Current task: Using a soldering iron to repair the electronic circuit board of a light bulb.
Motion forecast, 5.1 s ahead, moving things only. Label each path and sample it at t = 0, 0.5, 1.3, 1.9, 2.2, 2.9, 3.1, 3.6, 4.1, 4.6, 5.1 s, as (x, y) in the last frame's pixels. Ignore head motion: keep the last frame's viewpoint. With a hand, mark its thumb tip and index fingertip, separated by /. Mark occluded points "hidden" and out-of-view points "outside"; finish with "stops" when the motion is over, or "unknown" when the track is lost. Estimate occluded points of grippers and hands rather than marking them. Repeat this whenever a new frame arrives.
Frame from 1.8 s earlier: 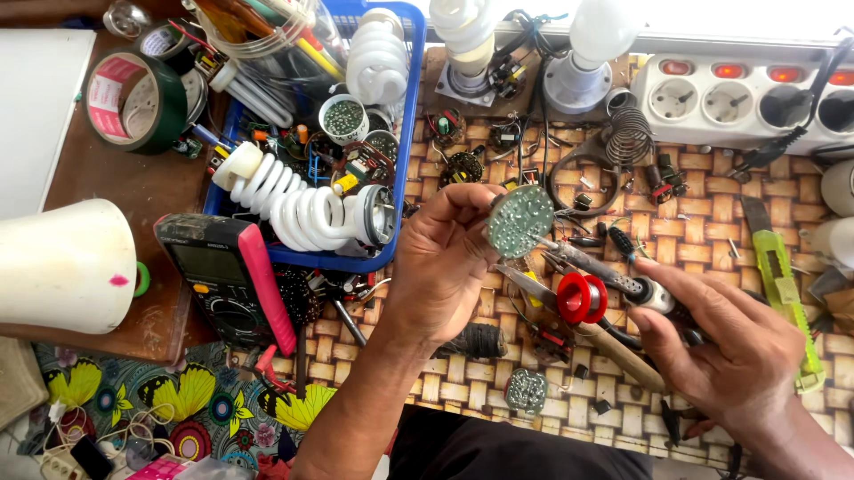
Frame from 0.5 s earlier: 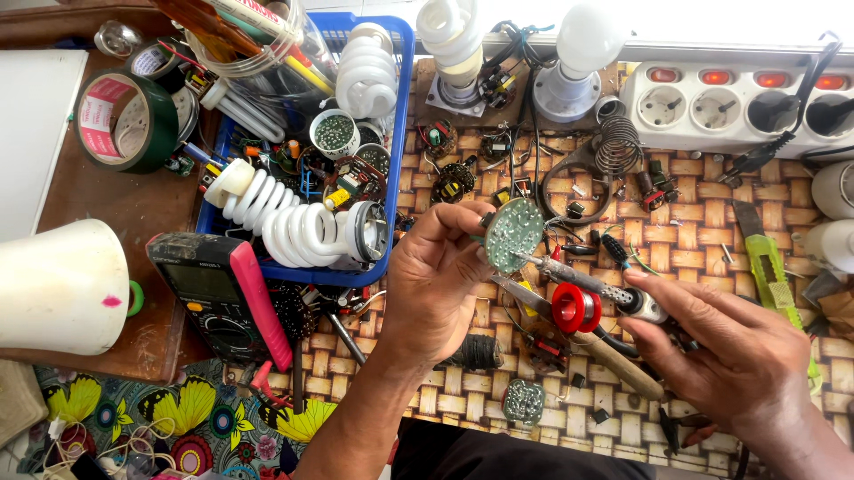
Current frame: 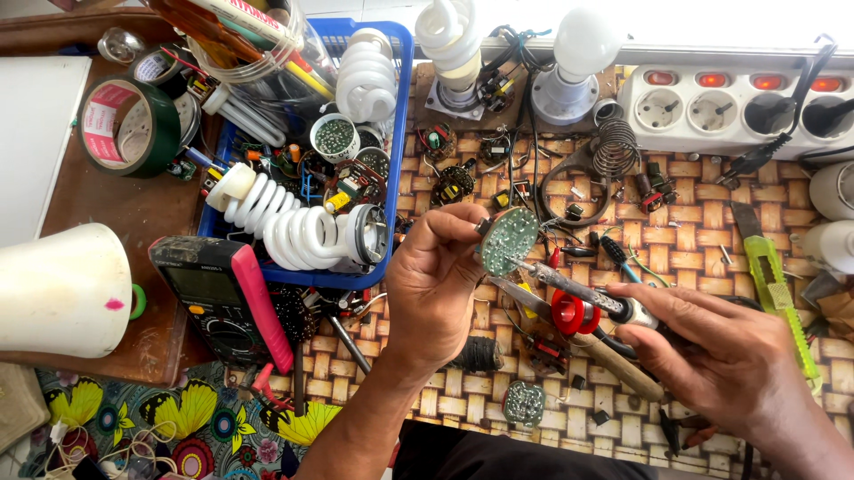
small green capacitor: hidden hidden hidden (473, 246) (471, 249) (468, 253) (467, 253) (462, 253) (461, 246) (460, 240) (456, 238)
left hand: (491, 254)/(474, 239) (492, 254)/(474, 233) (491, 245)/(476, 223) (496, 252)/(484, 228) (496, 252)/(486, 231) (495, 259)/(482, 225) (495, 253)/(480, 228) (486, 252)/(476, 229) (485, 246)/(482, 228) (479, 246)/(479, 228) (479, 242)/(477, 222)
right hand: (627, 332)/(620, 289) (618, 323)/(632, 284) (622, 324)/(619, 285) (621, 328)/(618, 284) (617, 327)/(617, 287) stops

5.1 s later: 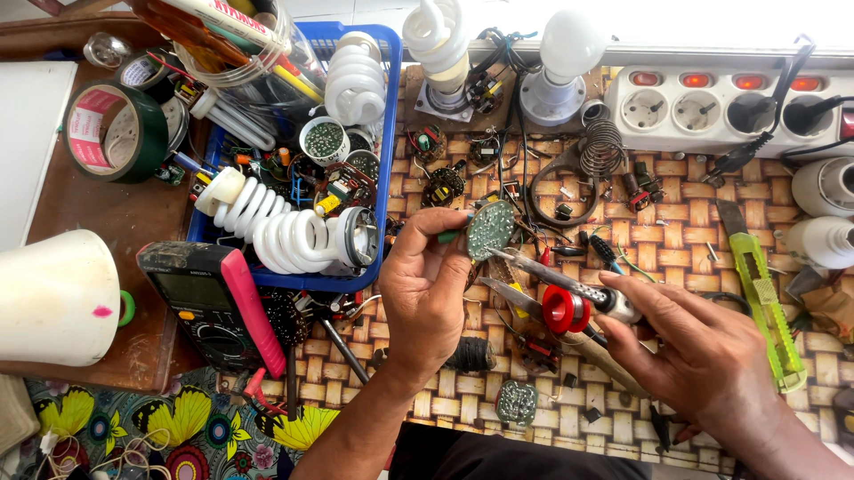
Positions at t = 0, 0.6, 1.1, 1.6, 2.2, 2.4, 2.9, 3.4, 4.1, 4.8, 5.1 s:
right hand: (604, 316)/(609, 277) (605, 313)/(609, 279) (601, 312)/(608, 278) (598, 315)/(601, 279) (590, 318)/(602, 283) (593, 320)/(602, 282) (594, 319)/(601, 286) (596, 315)/(603, 284) (600, 307)/(616, 277) (603, 306)/(625, 275) (605, 312)/(633, 276)

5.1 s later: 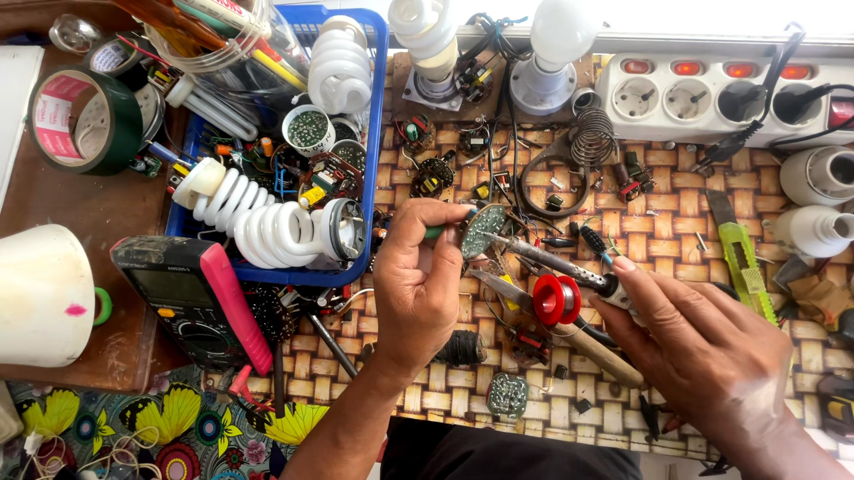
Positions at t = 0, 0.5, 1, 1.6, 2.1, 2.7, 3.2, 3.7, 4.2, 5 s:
round green circuit board: (482, 231) (477, 230) (562, 267) (661, 191) (666, 178) (640, 193) (632, 206) (593, 236) (528, 185) (518, 173)
soldering iron with white collar: (618, 289) (619, 288) (616, 250) (730, 194) (730, 187) (701, 196) (693, 207) (645, 229) (714, 212) (672, 227)
small green capacitor: (432, 232) (427, 228) (519, 245) (559, 202) (549, 225) (546, 238) (544, 247) stops
left hand: (450, 232)/(467, 215) (449, 227)/(462, 213) (545, 250)/(561, 242) (584, 205)/(581, 194) (568, 224)/(571, 222) (543, 253)/(550, 252) (621, 279)/(595, 228) (612, 251)/(588, 209) (546, 203)/(502, 161) (532, 191)/(496, 147)
right hand: (592, 303)/(620, 265) (594, 297)/(620, 264) (579, 272)/(580, 247) (681, 201)/(689, 207) (683, 193)/(683, 189) (656, 209)/(659, 198) (651, 217)/(665, 235) (619, 247)/(619, 249) (690, 219)/(718, 186) (640, 232)/(673, 197)

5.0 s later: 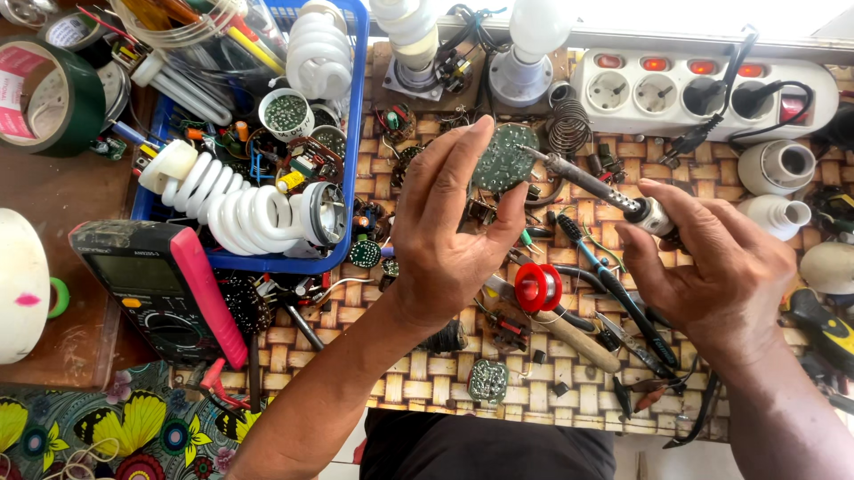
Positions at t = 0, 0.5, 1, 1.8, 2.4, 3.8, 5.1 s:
soldering iron with white collar: (649, 215) (644, 215) (643, 215) (641, 213) (637, 212) (629, 220) (632, 219)
left hand: (517, 176)/(484, 130) (517, 176)/(487, 130) (516, 173)/(489, 129) (508, 174)/(491, 131) (500, 170)/(493, 136) (491, 168)/(489, 147) (489, 167)/(490, 146)
right hand: (618, 219)/(649, 186) (615, 218)/(643, 188) (620, 218)/(641, 191) (612, 211)/(643, 189) (611, 212)/(640, 187) (609, 220)/(631, 191) (610, 219)/(634, 192)

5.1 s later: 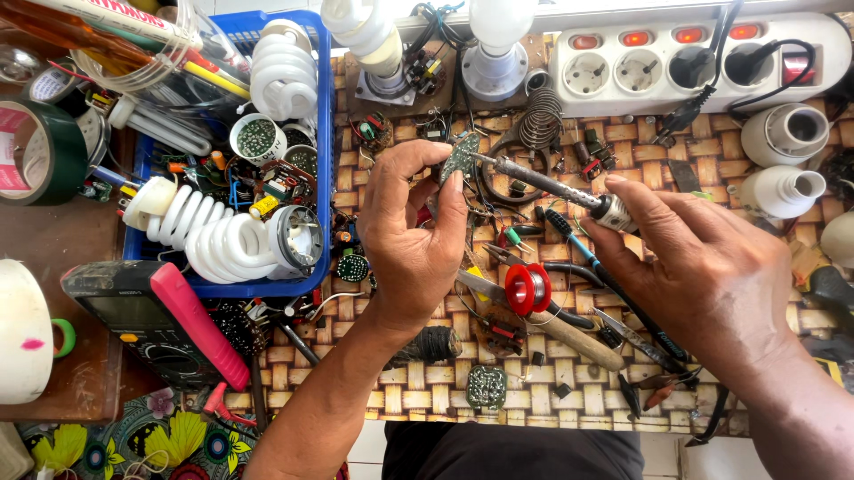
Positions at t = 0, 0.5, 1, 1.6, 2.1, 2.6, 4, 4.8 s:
round green circuit board: (459, 159) (450, 158) (463, 148) (490, 101) (494, 95) (496, 107) (496, 119) (483, 120)
soldering iron with white collar: (612, 212) (617, 211) (670, 207) (679, 199) (682, 192) (671, 188) (659, 189) (646, 191)
left hand: (450, 175)/(446, 155) (443, 175)/(429, 144) (455, 171)/(432, 134) (482, 130)/(458, 87) (482, 121)/(463, 75) (482, 126)/(472, 82) (479, 136)/(469, 95) (477, 136)/(476, 111)
right hand: (590, 214)/(612, 183) (593, 208)/(615, 181) (636, 211)/(670, 175) (644, 198)/(677, 166) (652, 192)/(685, 158) (648, 186)/(674, 152) (635, 188)/(657, 157) (624, 189)/(645, 156)

